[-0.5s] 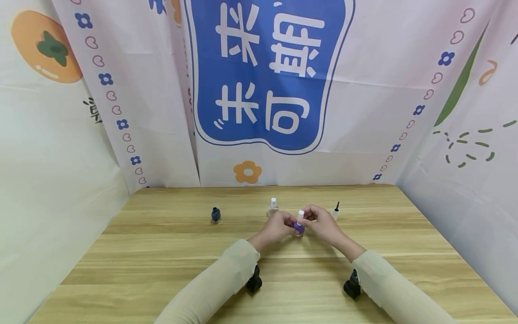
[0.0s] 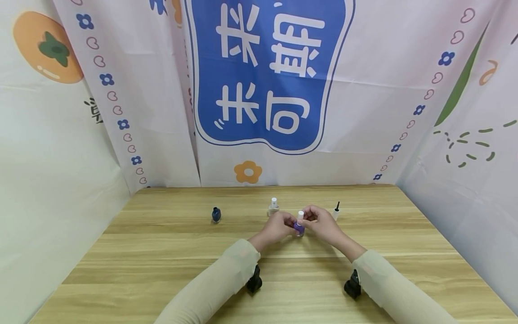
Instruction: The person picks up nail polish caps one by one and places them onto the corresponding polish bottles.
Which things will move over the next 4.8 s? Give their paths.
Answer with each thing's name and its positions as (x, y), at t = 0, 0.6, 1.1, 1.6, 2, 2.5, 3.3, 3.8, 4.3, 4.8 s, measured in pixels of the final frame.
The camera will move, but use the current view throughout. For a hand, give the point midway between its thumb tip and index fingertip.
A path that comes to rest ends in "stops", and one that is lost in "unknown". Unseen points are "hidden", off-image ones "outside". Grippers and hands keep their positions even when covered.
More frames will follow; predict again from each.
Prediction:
left hand: (292, 229) (288, 225) (275, 217) (247, 204) (224, 195) (206, 200) (206, 212) (210, 214) stops
right hand: (292, 219) (295, 215) (307, 206) (325, 194) (335, 193) (337, 198) (329, 211) (326, 216) stops

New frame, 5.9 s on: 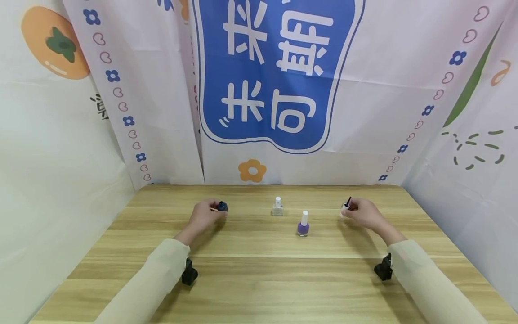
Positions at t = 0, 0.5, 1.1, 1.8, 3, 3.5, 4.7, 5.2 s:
dark blue nail polish bottle: (223, 208) (228, 208) (238, 212) (250, 220) (262, 233) (263, 235) stops
white cap with dark brush: (345, 209) (341, 204) (332, 202) (317, 203) (291, 220) (289, 223) (286, 224) (282, 222)
left hand: (218, 211) (223, 210) (234, 215) (247, 222) (259, 236) (260, 238) stops
right hand: (336, 212) (331, 207) (322, 206) (307, 208) (283, 225) (279, 227) (277, 227) (271, 227)

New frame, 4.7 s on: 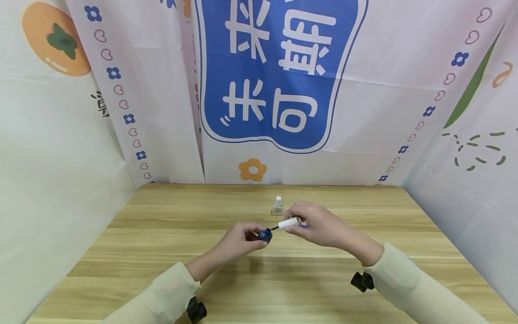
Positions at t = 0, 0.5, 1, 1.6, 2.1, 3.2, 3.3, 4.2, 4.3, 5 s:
white cap with dark brush: (287, 223) (283, 221) (277, 224) (275, 222) (272, 221) (269, 217) stops
right hand: (278, 226) (273, 226) (265, 227) (264, 226) (263, 226) (261, 217) (261, 217) (263, 219) (263, 219) (258, 218)

